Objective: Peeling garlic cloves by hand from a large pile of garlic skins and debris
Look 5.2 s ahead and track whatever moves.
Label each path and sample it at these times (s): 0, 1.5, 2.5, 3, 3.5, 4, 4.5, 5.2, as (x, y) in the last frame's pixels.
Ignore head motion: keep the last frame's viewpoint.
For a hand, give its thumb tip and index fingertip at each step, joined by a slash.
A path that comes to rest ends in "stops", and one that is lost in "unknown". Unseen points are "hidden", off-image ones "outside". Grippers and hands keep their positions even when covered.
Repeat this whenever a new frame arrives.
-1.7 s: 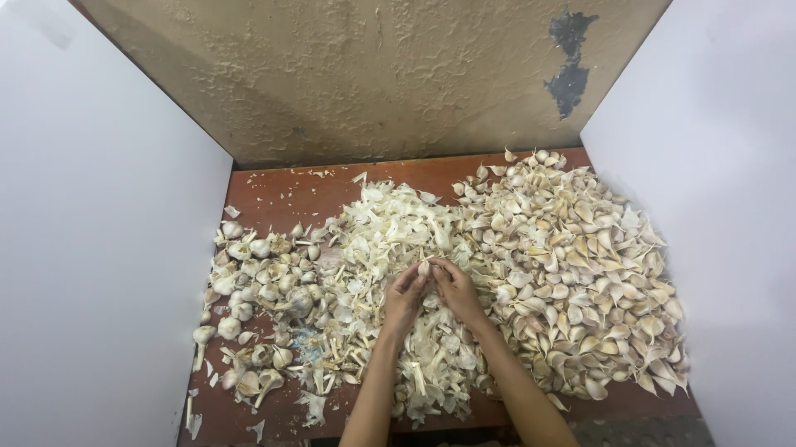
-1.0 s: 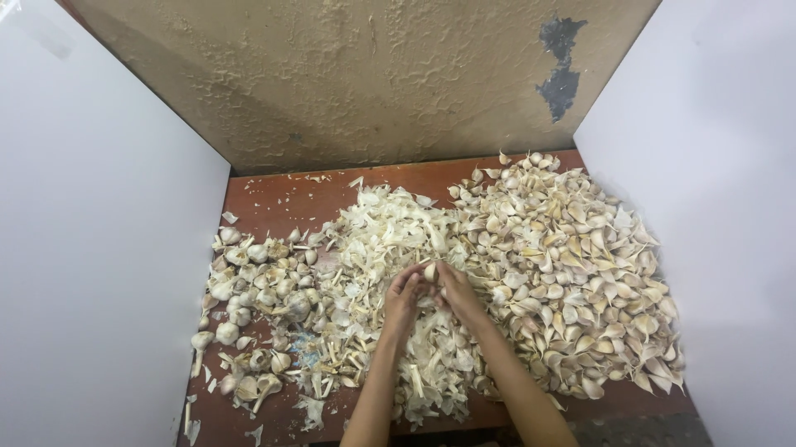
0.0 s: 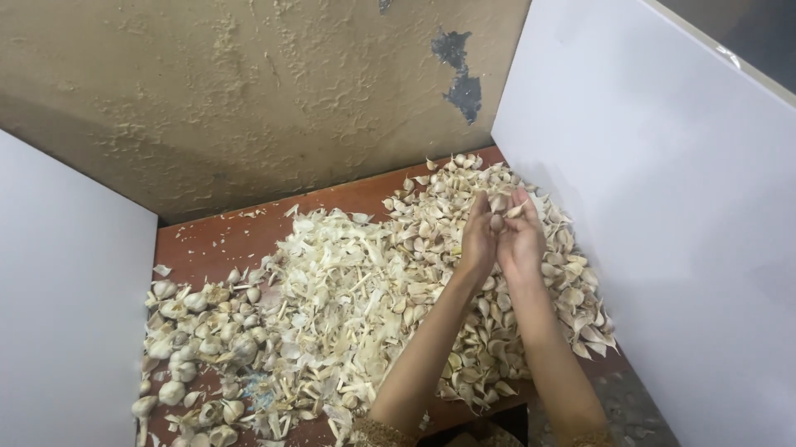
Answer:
garlic bulb with stem: hidden (275, 332) (303, 297) (361, 290) stops
left hand: (495, 218)/(484, 191) (275, 340)/(262, 330) (308, 293)/(306, 286) (364, 289)/(364, 277) (355, 292)/(359, 281) (364, 294)/(369, 284) stops
right hand: (513, 217)/(522, 184) (278, 342)/(269, 314) (346, 292)/(340, 280) (360, 294)/(359, 279) (365, 295)/(363, 281) (372, 288)/(368, 286) (374, 286)/(368, 277) (368, 294)/(366, 295)

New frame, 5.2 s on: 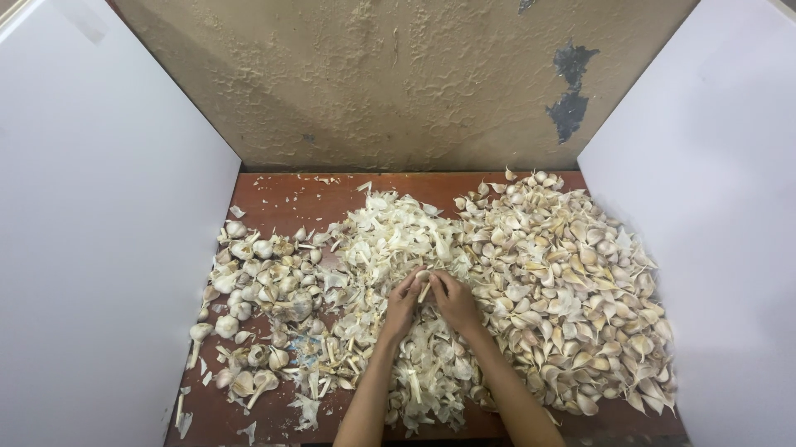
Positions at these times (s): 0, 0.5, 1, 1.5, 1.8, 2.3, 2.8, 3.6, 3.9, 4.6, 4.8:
left hand: (426, 280)/(430, 267) (428, 291)/(430, 268) (439, 294)/(435, 277) (434, 289)/(432, 275) (434, 289)/(429, 276) (435, 284)/(428, 270) (431, 290)/(432, 275) (434, 290)/(434, 279) (431, 285)/(427, 271) (422, 280)/(428, 276) (429, 281)/(434, 274)
right hand: (430, 279)/(425, 279) (439, 272)/(434, 270) (431, 275)/(426, 274) (443, 271)/(437, 270) (453, 265)/(446, 264) (427, 283)/(426, 272) (430, 280)/(426, 280) (432, 282)/(431, 281) (440, 274)/(434, 276) (419, 289)/(422, 284) (423, 290)/(425, 287)

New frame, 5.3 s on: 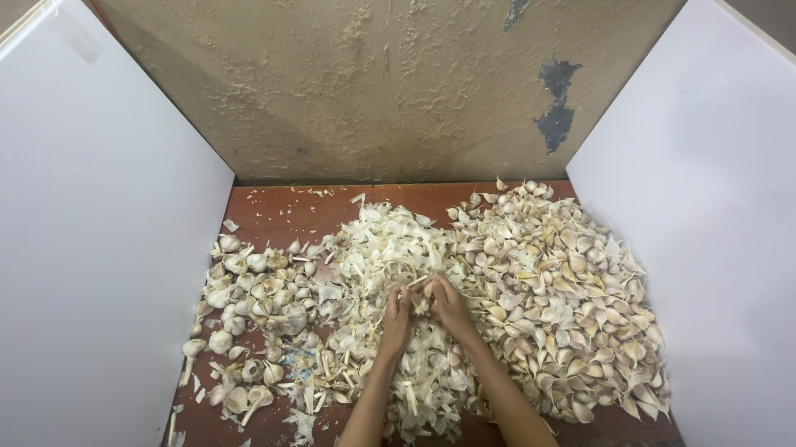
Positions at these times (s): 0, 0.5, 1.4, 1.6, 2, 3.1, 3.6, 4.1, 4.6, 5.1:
left hand: (410, 290)/(419, 283) (429, 298)/(427, 286) (418, 286)/(417, 283) (417, 283)/(421, 278) (415, 285)/(418, 276) (415, 282)/(418, 277) (414, 282)/(416, 275) (425, 282)/(423, 274) (390, 278)/(415, 269) (415, 275)/(431, 258)
right hand: (432, 283)/(420, 290) (430, 281)/(421, 281) (421, 291)/(420, 288) (417, 291)/(417, 287) (423, 288)/(420, 279) (424, 283)/(421, 283) (428, 284)/(423, 278) (426, 283)/(422, 282) (456, 264)/(442, 274) (413, 296)/(413, 283)

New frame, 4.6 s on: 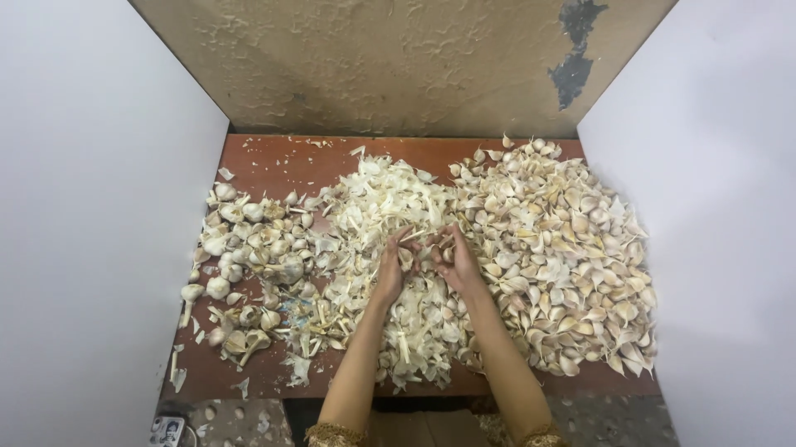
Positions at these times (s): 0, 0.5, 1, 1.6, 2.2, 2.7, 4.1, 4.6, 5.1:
left hand: (388, 233)/(414, 226) (414, 230)/(431, 215) (419, 243)/(426, 241) (414, 240)/(419, 237) (398, 237)/(420, 241) (403, 241)/(408, 238) (414, 243)/(415, 240) (412, 243)/(411, 246) (413, 242)/(422, 240)
right hand: (457, 222)/(442, 231) (411, 252)/(411, 239) (414, 258)/(418, 244) (419, 244)/(419, 243) (430, 235)/(425, 238) (427, 239)/(418, 230) (414, 253)/(410, 244) (416, 251)/(408, 241) (410, 255)/(408, 244)

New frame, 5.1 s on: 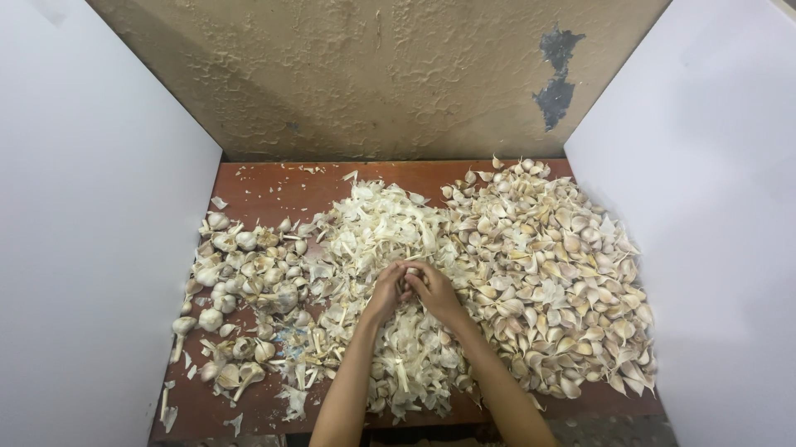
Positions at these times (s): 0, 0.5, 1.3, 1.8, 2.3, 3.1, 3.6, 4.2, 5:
garlic bulb with stem: (409, 274) (410, 278) (411, 278) (407, 272) (409, 275) (408, 277) (407, 276) (417, 278) (426, 271)
left hand: (406, 264)/(416, 262) (407, 265)/(417, 273) (411, 265)/(420, 274) (401, 259)/(417, 271) (402, 260)/(407, 280) (407, 269)/(421, 273) (399, 265)/(412, 278) (390, 257)/(408, 256) (422, 268)/(420, 245)
right hand: (404, 278)/(401, 267) (401, 280)/(406, 271) (415, 265)/(404, 260) (403, 274)/(399, 258) (415, 263)/(411, 259) (406, 267)/(403, 264) (418, 256)/(404, 262) (424, 257)/(412, 261) (458, 262)/(459, 242)

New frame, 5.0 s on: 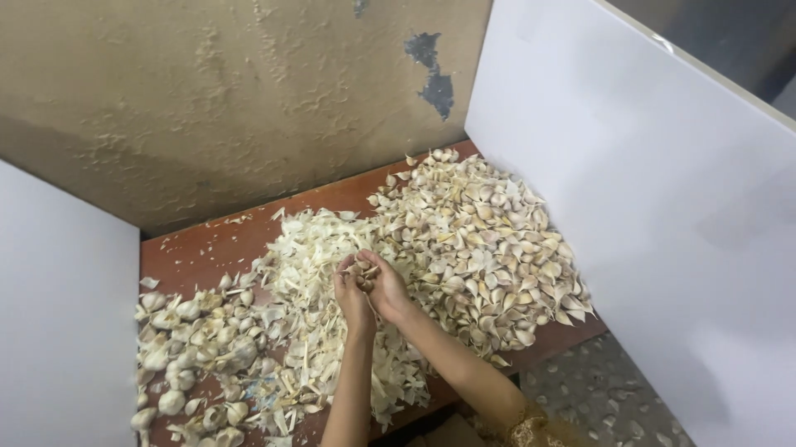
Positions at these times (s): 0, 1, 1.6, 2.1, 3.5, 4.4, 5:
white garlic bulb: (214, 416) (214, 416) (214, 416) (218, 397) (357, 273) (354, 283) (358, 287)
left hand: (355, 272)/(348, 252) (440, 212)/(438, 197) (258, 378)/(258, 363) (200, 427)/(174, 418) (352, 280)/(342, 266) (344, 280)/(347, 266) (346, 278)/(353, 272)
right hand: (392, 258)/(389, 240) (489, 209)/(514, 173) (279, 337)/(257, 336) (217, 414)/(195, 390) (355, 278)/(355, 267) (357, 291)/(350, 284) (357, 285)/(356, 283)

